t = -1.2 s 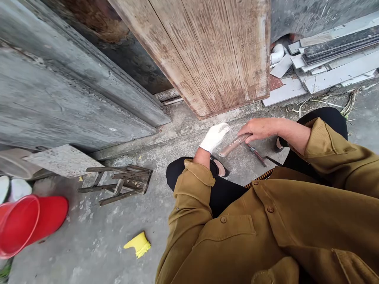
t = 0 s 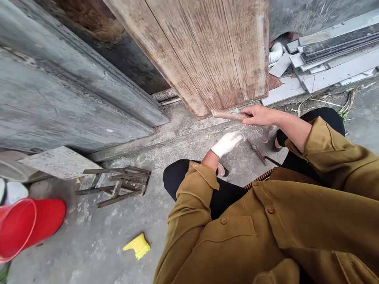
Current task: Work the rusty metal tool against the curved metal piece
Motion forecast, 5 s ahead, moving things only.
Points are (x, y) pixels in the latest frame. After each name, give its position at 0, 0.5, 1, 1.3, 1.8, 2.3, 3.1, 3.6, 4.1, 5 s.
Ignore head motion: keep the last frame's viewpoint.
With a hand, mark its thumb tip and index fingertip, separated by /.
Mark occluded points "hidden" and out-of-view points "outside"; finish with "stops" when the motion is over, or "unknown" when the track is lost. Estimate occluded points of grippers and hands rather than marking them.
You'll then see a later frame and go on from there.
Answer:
curved wooden stick: (248, 118) (256, 137) (251, 106) (255, 117) (251, 121) (256, 113) (249, 105) (252, 136) (254, 95) (247, 111)
rusty red-handled metal tool: (256, 151) (256, 151) (256, 153) (255, 154) (256, 153) (251, 159) (252, 156) (252, 156) (250, 153) (250, 141)
left hand: (244, 136)/(243, 138) (244, 143)/(242, 145) (243, 132)/(244, 139) (245, 140)/(244, 145) (240, 135)/(240, 140) (244, 143)/(243, 148) unknown
right hand: (243, 123)/(242, 122) (257, 141)/(258, 141) (243, 111)/(246, 114) (249, 122)/(252, 120) (249, 130)/(249, 129) (250, 118)/(253, 115) (241, 108)/(244, 111) (255, 141)/(256, 140) (247, 126)/(250, 125) (243, 118)/(245, 119)

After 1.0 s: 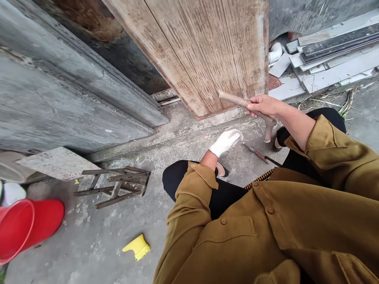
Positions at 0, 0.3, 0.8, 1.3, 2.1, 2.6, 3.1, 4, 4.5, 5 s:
curved wooden stick: (251, 106) (255, 117) (251, 121) (256, 113) (249, 105) (252, 136) (254, 95) (247, 111) (253, 129) (248, 116)
rusty red-handled metal tool: (256, 153) (255, 154) (256, 154) (251, 160) (252, 156) (252, 156) (250, 153) (250, 141) stops
small gray curved piece: (240, 136) (239, 136) (237, 136) (241, 145) hidden hidden (237, 135) hidden hidden (237, 136)
left hand: (242, 132)/(244, 139) (245, 141)/(244, 145) (240, 135)/(240, 140) (244, 144)/(243, 148) unknown
right hand: (243, 111)/(245, 115) (249, 122)/(252, 120) (249, 131)/(249, 129) (250, 118)/(253, 115) (241, 108)/(244, 112) (255, 141)/(256, 140) (247, 126)/(250, 125) (243, 118)/(245, 119) (254, 134)/(255, 131) (243, 122)/(244, 122)

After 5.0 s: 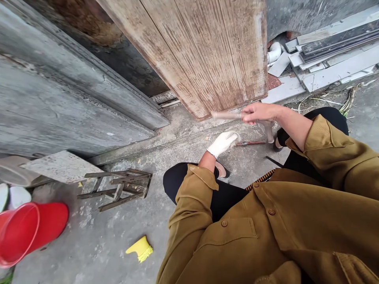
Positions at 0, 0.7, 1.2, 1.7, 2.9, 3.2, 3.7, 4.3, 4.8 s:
curved wooden stick: (248, 117) (251, 141) (255, 103) (251, 141) (250, 133) (253, 124) (257, 154) (255, 132) (250, 134)
rusty red-handled metal tool: (251, 144) (244, 142) (250, 140) (244, 137) (264, 153) (259, 148) (257, 149) stops
small gray curved piece: (237, 137) hidden hidden hidden hidden hidden hidden hidden (247, 151)
left hand: (239, 133)/(237, 138) (232, 134)/(232, 139) (245, 142)/(242, 145) (228, 128)/(230, 135) (242, 154)/(243, 156) (247, 158)/(247, 158) (239, 144)/(240, 149) (246, 149)/(245, 149) (248, 148)/(251, 153)
right hand: (243, 123)/(244, 123) (255, 150)/(256, 146) (246, 107)/(250, 106) (257, 149)/(256, 146) (248, 142)/(247, 139) (249, 131)/(249, 127) (264, 157)/(257, 157) (253, 138)/(252, 133) (251, 142)/(248, 141)

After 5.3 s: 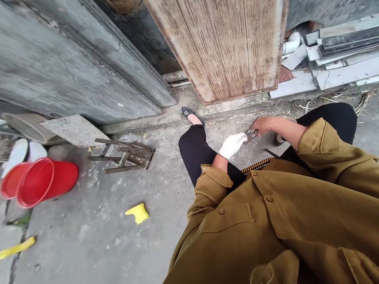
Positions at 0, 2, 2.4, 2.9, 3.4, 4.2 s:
curved wooden stick: hidden (260, 137) (252, 110) (260, 121) (252, 115) (262, 135)

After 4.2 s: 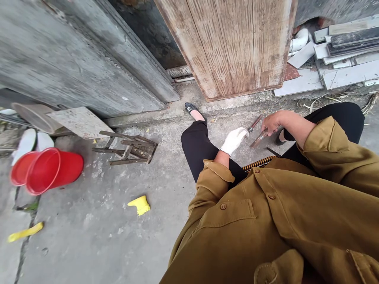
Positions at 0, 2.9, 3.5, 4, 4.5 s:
curved wooden stick: (264, 133) (262, 113) (260, 96) (264, 129) (258, 100)
right hand: (266, 136)/(264, 134) (262, 119)/(258, 115) (256, 104)/(251, 100) (266, 132)/(262, 130) (257, 109)/(249, 102)

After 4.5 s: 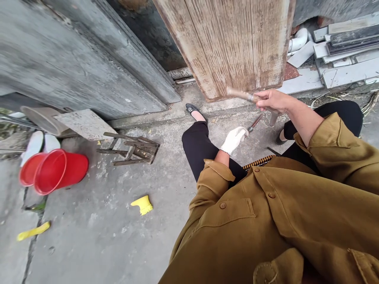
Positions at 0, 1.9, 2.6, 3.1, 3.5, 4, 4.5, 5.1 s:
curved wooden stick: (257, 99) (255, 108) (256, 124) (263, 103) (262, 133) (260, 101) (266, 126) (256, 104)
rusty red-handled metal tool: (253, 125) (253, 125) (249, 124) (247, 123) stops
right hand: (256, 108)/(248, 102) (251, 113)/(246, 106) (260, 130)/(248, 127) (258, 109)/(255, 102) (267, 136)/(261, 136) (257, 106)/(254, 98) (268, 131)/(263, 130) (252, 108)/(247, 105)

